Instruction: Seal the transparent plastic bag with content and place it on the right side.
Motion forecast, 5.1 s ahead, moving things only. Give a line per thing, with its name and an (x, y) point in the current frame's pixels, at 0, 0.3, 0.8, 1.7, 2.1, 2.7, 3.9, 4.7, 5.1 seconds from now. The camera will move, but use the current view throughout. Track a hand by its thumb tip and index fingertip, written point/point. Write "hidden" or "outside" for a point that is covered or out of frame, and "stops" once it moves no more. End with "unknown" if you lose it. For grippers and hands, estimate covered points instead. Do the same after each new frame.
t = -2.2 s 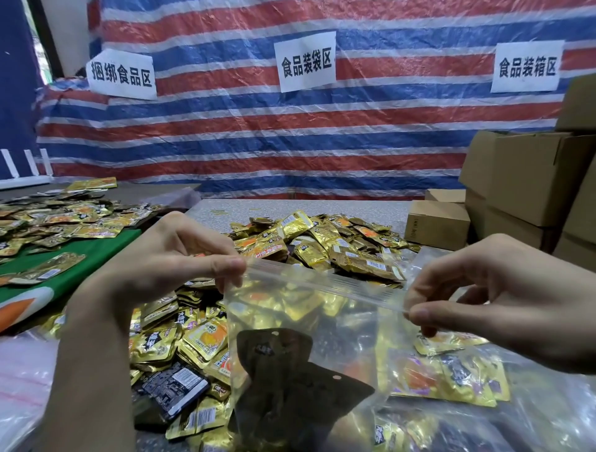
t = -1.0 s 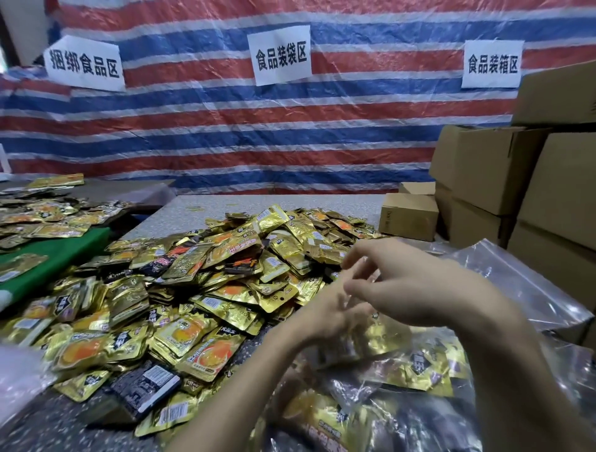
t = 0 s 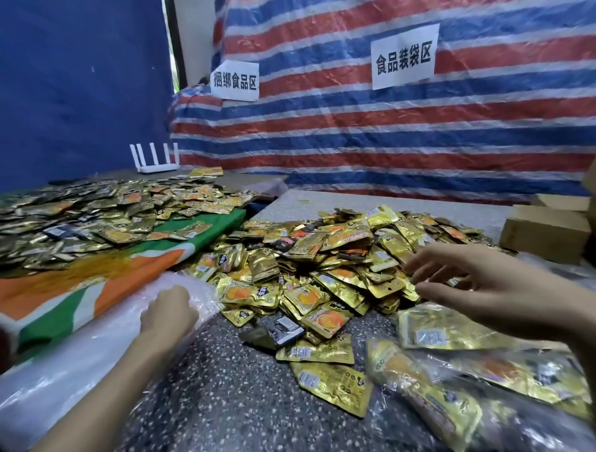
clear zip bag: (102, 349) (141, 341) (331, 225) (386, 278) (377, 268) (390, 268) (395, 265) (398, 259) (401, 262)
bundle of yellow snack packets: hidden hidden hidden hidden hidden (345, 249) (331, 185) (384, 317) (387, 319)
left hand: (185, 314)/(186, 312) (161, 296)/(169, 288) (305, 257)/(317, 235) (420, 259)/(412, 268) (421, 250)/(425, 265) (363, 223)/(363, 242) (336, 183)/(302, 145) (397, 231)/(387, 217) (326, 228)/(324, 235)
right hand: (423, 291)/(399, 275) (433, 289)/(408, 278) (403, 294)/(380, 221) (429, 271)/(424, 263) (423, 256)/(429, 254) (455, 246)/(457, 240) (412, 282)/(419, 278) (422, 257)/(421, 251) (422, 256)/(424, 250)

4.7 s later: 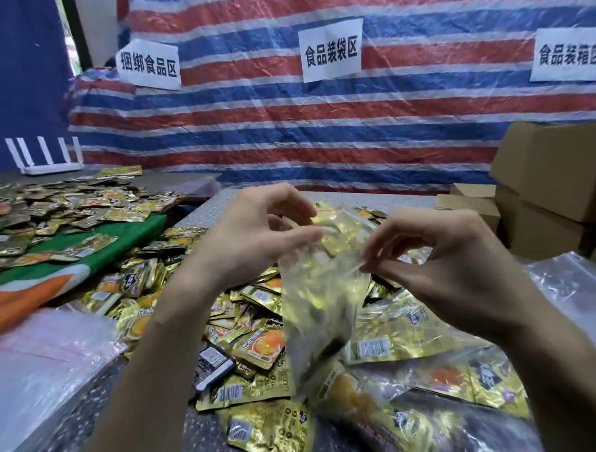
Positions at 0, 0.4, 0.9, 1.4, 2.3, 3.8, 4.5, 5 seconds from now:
clear zip bag: (321, 312) (327, 312) (324, 312) (322, 311) (328, 324) (290, 325) (274, 325) (284, 332)
bundle of yellow snack packets: (321, 354) (326, 353) (326, 348) (323, 352) (320, 364) (291, 367) (278, 353) (289, 364)
bundle of yellow snack packets: hidden hidden (235, 314) (231, 206) (324, 328) (278, 329) (265, 323) (266, 340)
left hand: (332, 236)/(319, 218) (255, 234)/(252, 241) (260, 297)/(243, 295) (208, 193)/(203, 193) (354, 221)/(313, 255) (232, 263)/(241, 254) (246, 255)/(251, 234) (270, 258)/(262, 236)
right hand: (362, 269)/(361, 260) (363, 266)/(364, 258) (366, 272)/(362, 263) (365, 274)/(361, 267) (356, 267)/(359, 264) (356, 255)/(350, 251) (253, 245)/(260, 226) (270, 252)/(274, 255)

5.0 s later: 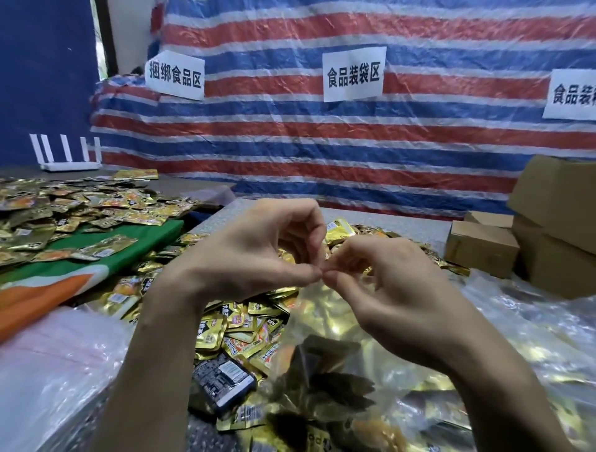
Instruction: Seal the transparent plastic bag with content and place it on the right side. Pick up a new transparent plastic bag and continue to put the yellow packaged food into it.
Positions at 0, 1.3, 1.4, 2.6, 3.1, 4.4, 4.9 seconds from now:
clear zip bag: (331, 354) (339, 362) (337, 362) (335, 323) (341, 318) (575, 227) (537, 337)
bundle of yellow snack packets: (337, 390) (342, 399) (341, 399) (335, 370) (341, 367) (568, 255) hidden
bundle of yellow snack packets: (312, 362) (314, 370) (313, 370) (298, 348) (298, 347) (525, 236) hidden
left hand: (315, 276)/(313, 253) (328, 277)/(320, 282) (325, 277)/(321, 290) (269, 241)/(272, 248) (261, 242)/(269, 247) (461, 289)/(468, 249) (473, 308)/(478, 278)
right hand: (318, 270)/(320, 273) (319, 278)/(322, 280) (322, 281)/(321, 281) (392, 295)/(391, 296) (408, 289)/(410, 295) outside (540, 311)/(527, 315)

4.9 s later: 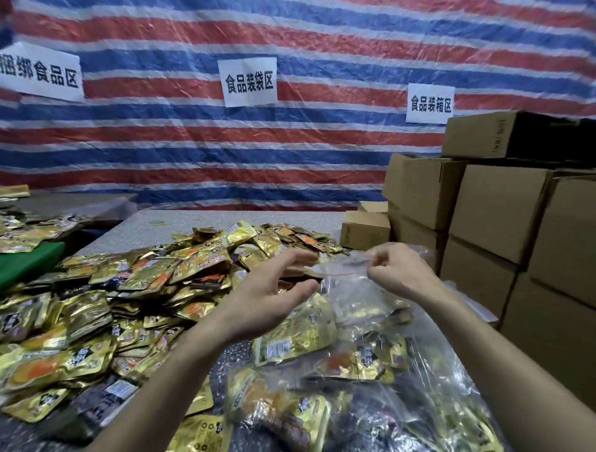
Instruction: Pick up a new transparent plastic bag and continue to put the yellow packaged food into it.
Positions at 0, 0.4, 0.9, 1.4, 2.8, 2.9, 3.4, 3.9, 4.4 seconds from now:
clear zip bag: (368, 294) (356, 308) stops
clear zip bag: outside outside outside outside (222, 414) (210, 404) (196, 396) (213, 423) (216, 419)
bundle of yellow snack packets: (56, 365) (56, 365) (56, 365) (56, 365) (56, 365) (56, 365) (56, 365) (76, 357) (76, 351)
left hand: (314, 280)/(320, 256) (260, 247)/(262, 244) outside outside (218, 384)/(213, 406) (196, 377)/(188, 398) (167, 351)/(181, 355) (79, 373)/(91, 332) (92, 373)/(73, 345)
right hand: (376, 274)/(369, 279) (285, 264)/(282, 258) (246, 334)/(237, 325) (258, 339)/(248, 334) (234, 391)/(262, 407) (254, 365)/(288, 376) (255, 374)/(237, 387) (270, 365)/(263, 380) (271, 364)/(257, 379)

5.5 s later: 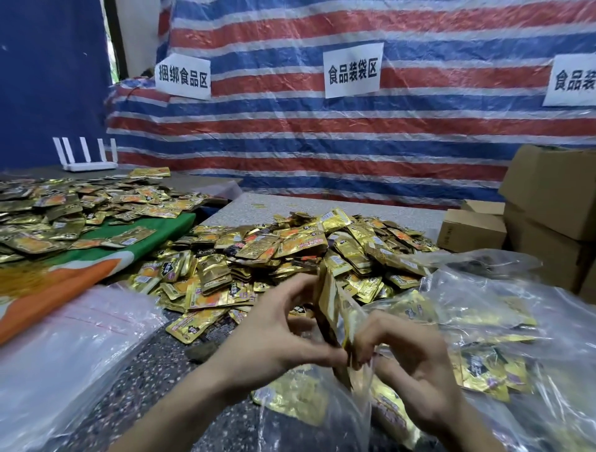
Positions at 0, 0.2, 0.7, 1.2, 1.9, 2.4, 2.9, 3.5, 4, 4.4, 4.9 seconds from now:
clear zip bag: (326, 387) (339, 383) (322, 362) (338, 357) (338, 361) (340, 359) (337, 362) (332, 380) (338, 385) (337, 375) (309, 375)
bundle of yellow snack packets: (333, 317) (330, 323) (316, 382) (332, 386) (332, 388) (335, 387) (330, 397) (328, 397) (343, 403) (342, 417) (294, 432)
bundle of yellow snack packets: (219, 296) (219, 296) (219, 296) (219, 296) (230, 296) (222, 290) (234, 261) (338, 243) (380, 285) (361, 411) (294, 432)
left hand: (350, 359)/(342, 291) (333, 382)/(339, 298) (293, 302)/(309, 250) (265, 344)/(267, 323) (238, 310)/(240, 285) (229, 297)/(235, 279) (221, 247)/(228, 260) (318, 227)/(318, 219) (349, 284)/(335, 286) (392, 356)/(324, 352) (294, 315)/(292, 321)
right hand: (367, 352)/(362, 356) (378, 346)/(368, 345) (382, 326)/(375, 327) (392, 324)/(385, 321) (392, 323)/(381, 322) (392, 326)/(380, 321) (389, 328)/(379, 324) (380, 331)/(374, 326) (379, 322)/(374, 311) (369, 321)/(362, 313) (373, 369)/(393, 358)

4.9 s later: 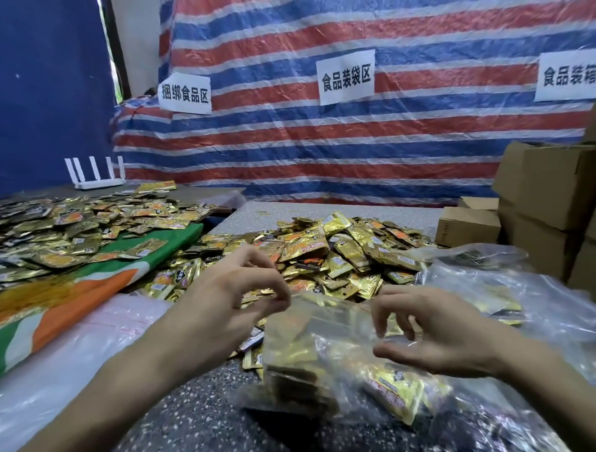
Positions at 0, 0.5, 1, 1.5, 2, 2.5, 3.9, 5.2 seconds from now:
clear zip bag: (312, 354) (326, 344) (341, 368) (358, 398) (356, 414) (351, 413) (351, 386) (337, 385)
bundle of yellow snack packets: (300, 393) (330, 395) (337, 428) (313, 440) (319, 450) outside (342, 438) (330, 441)
bundle of yellow snack packets: (293, 363) (326, 369) (342, 402) (323, 418) (326, 429) (336, 434) (352, 412) (336, 414)
left hand: (296, 303)/(295, 309) (270, 292)/(272, 263) (273, 314)/(271, 286) (299, 311)/(296, 300) (316, 317)/(303, 305) (325, 329)/(316, 334) (295, 293)/(299, 313) (276, 304)/(279, 314)
right hand: (367, 349)/(384, 339) (401, 319)/(398, 307) (421, 322)/(415, 315) (348, 339)/(341, 306) (308, 337)/(317, 332) (318, 333)/(321, 338) (355, 333)/(361, 342) (427, 368)/(409, 372)

